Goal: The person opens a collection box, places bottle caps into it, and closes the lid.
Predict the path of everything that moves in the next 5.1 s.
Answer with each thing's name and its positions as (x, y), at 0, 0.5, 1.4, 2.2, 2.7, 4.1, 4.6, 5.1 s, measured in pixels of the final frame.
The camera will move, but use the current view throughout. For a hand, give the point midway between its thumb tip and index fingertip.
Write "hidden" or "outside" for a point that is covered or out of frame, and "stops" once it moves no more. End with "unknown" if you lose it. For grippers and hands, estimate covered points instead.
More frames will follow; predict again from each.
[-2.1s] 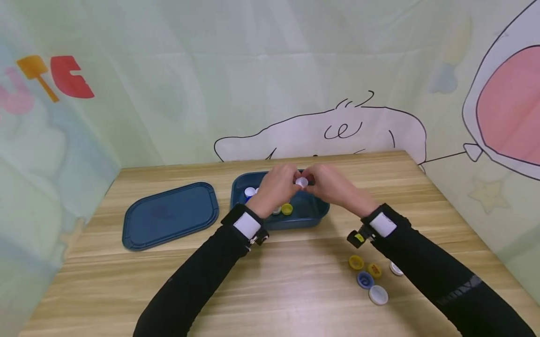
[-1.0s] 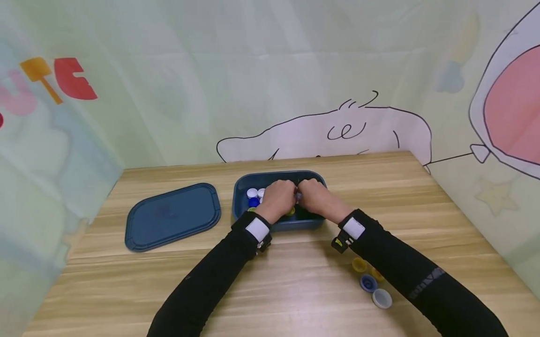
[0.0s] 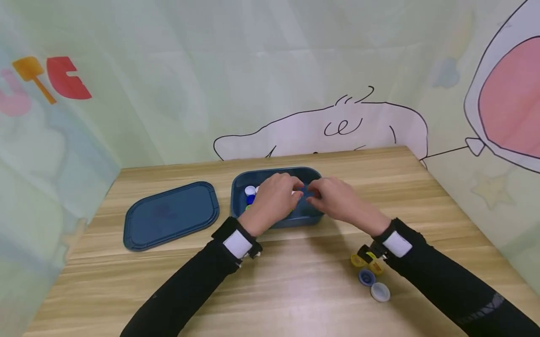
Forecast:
golden yellow bottle cap: (357, 259) (357, 259) (356, 258) (343, 234) (325, 193) hidden hidden (299, 206)
left hand: (308, 191) (342, 242) (356, 258) (345, 236) (330, 194) (300, 198) (299, 199) (304, 194)
right hand: (314, 197) (358, 243) (364, 257) (349, 235) (333, 195) (309, 201) stops

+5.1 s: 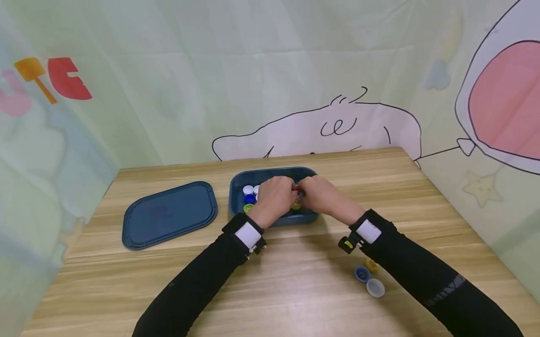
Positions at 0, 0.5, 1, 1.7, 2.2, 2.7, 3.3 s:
golden yellow bottle cap: (371, 265) (371, 265) (371, 265) (369, 261) (363, 248) (358, 235) (334, 193)
left hand: (301, 192) (323, 202) (358, 243) (366, 253) (360, 250) (357, 234) (338, 194)
right hand: (306, 199) (323, 206) (363, 243) (378, 263) (368, 255) (361, 240) (342, 197)

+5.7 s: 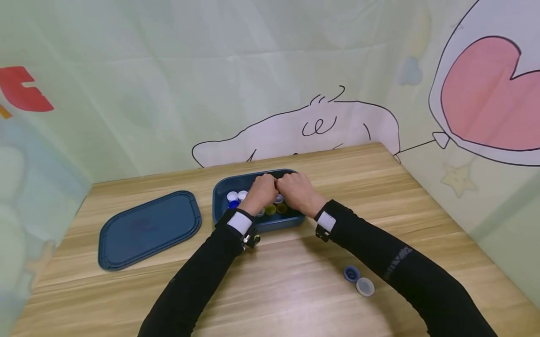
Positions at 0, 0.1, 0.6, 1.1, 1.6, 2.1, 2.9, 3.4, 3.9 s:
light blue bottle cap: (352, 273) (352, 273) (352, 273) (352, 273) (352, 273) (352, 273) (347, 268) (324, 230) (303, 192)
left hand: (282, 190) (281, 190) (280, 190) (296, 186) (322, 229) (343, 265) (348, 268) (332, 232) (312, 192)
right hand: (288, 188) (288, 188) (288, 185) (300, 189) (332, 228) (357, 258) (356, 261) (330, 232) (309, 193)

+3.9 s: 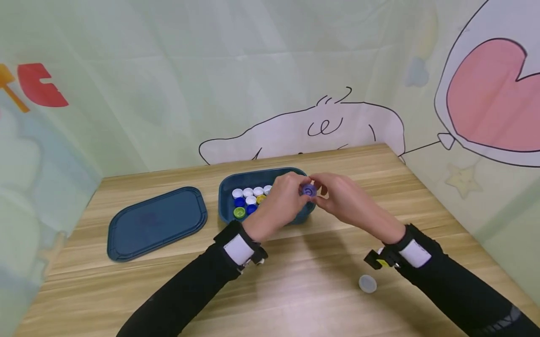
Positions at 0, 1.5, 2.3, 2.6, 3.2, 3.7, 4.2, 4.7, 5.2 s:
light blue bottle cap: (309, 190) hidden (297, 193) stops
translucent white bottle cap: (368, 284) (368, 284) (368, 284) (368, 284) (368, 284) (368, 284) (373, 283) (367, 278) (345, 234)
left hand: (318, 190) (290, 194) (295, 190) (305, 191) (334, 240) (354, 277) (370, 282) (362, 275) (345, 236)
right hand: (315, 191) (300, 190) (305, 188) (311, 192) (340, 222) (365, 273) (377, 287) (369, 280) (348, 238)

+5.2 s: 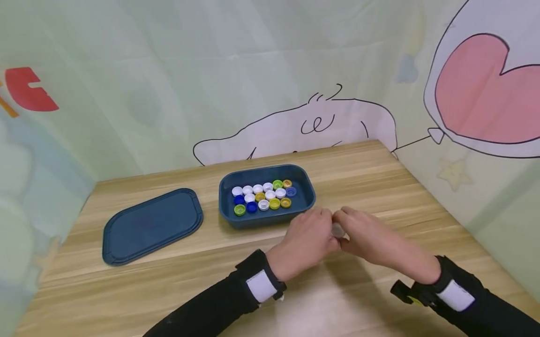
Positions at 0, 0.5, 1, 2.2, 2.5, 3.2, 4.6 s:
translucent white bottle cap: (337, 230) (307, 188) (296, 185) hidden hidden hidden (298, 198)
left hand: (338, 232) (310, 191) (299, 187) (291, 198) (290, 199) (329, 199) (368, 249)
right hand: (341, 234) (314, 192) (302, 187) (301, 193) (302, 193) (338, 202) (379, 248)

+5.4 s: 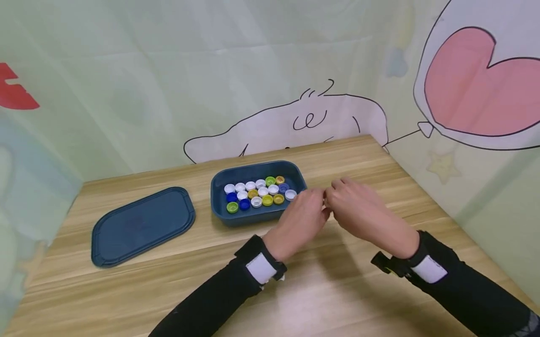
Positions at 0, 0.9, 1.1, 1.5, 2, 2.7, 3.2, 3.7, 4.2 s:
white bottle cap with print: (325, 205) (288, 192) (289, 195) (289, 198) (289, 197) (293, 200) stops
dark blue bottle cap: (396, 243) (396, 243) (396, 243) (396, 243) (396, 243) (396, 243) (396, 243) (396, 243) (382, 247)
left hand: (334, 205) (290, 196) (289, 200) (288, 202) (289, 203) (310, 192) (349, 216) (371, 237) (373, 247)
right hand: (342, 204) (294, 193) (293, 196) (297, 200) (300, 198) (322, 190) (370, 214) (387, 243) (388, 248)

